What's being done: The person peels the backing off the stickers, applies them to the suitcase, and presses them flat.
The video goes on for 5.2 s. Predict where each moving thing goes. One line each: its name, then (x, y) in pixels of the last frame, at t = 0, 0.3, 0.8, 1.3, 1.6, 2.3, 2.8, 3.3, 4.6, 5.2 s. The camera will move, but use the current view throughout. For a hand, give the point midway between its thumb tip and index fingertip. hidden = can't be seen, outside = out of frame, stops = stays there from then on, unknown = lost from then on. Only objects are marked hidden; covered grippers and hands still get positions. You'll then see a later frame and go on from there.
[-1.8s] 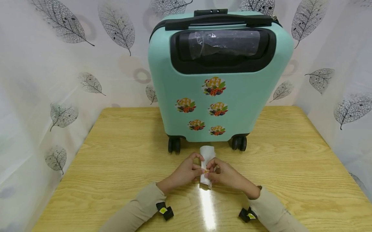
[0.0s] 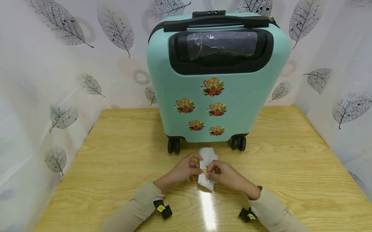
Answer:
colorful fruit sticker: (208, 173) (208, 173) (208, 174) (210, 171) (211, 171) (220, 169) (225, 165) (227, 163) (223, 153) (219, 147)
left hand: (203, 166) (203, 165) (204, 167) (203, 166) (201, 166) (198, 167) (196, 167) (202, 167) (219, 162) (211, 148)
right hand: (207, 176) (206, 175) (205, 175) (209, 173) (214, 172) (227, 169) (230, 159) (231, 158) (227, 151) (229, 151)

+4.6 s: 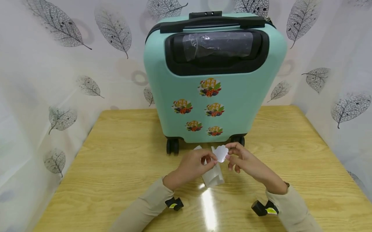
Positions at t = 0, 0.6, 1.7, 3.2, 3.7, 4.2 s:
colorful fruit sticker: (221, 153) (217, 147) (224, 139) (241, 116) stops
left hand: (217, 162) (209, 148) (213, 141) (231, 122) stops
right hand: (225, 152) (227, 151) (232, 140) (248, 120) stops

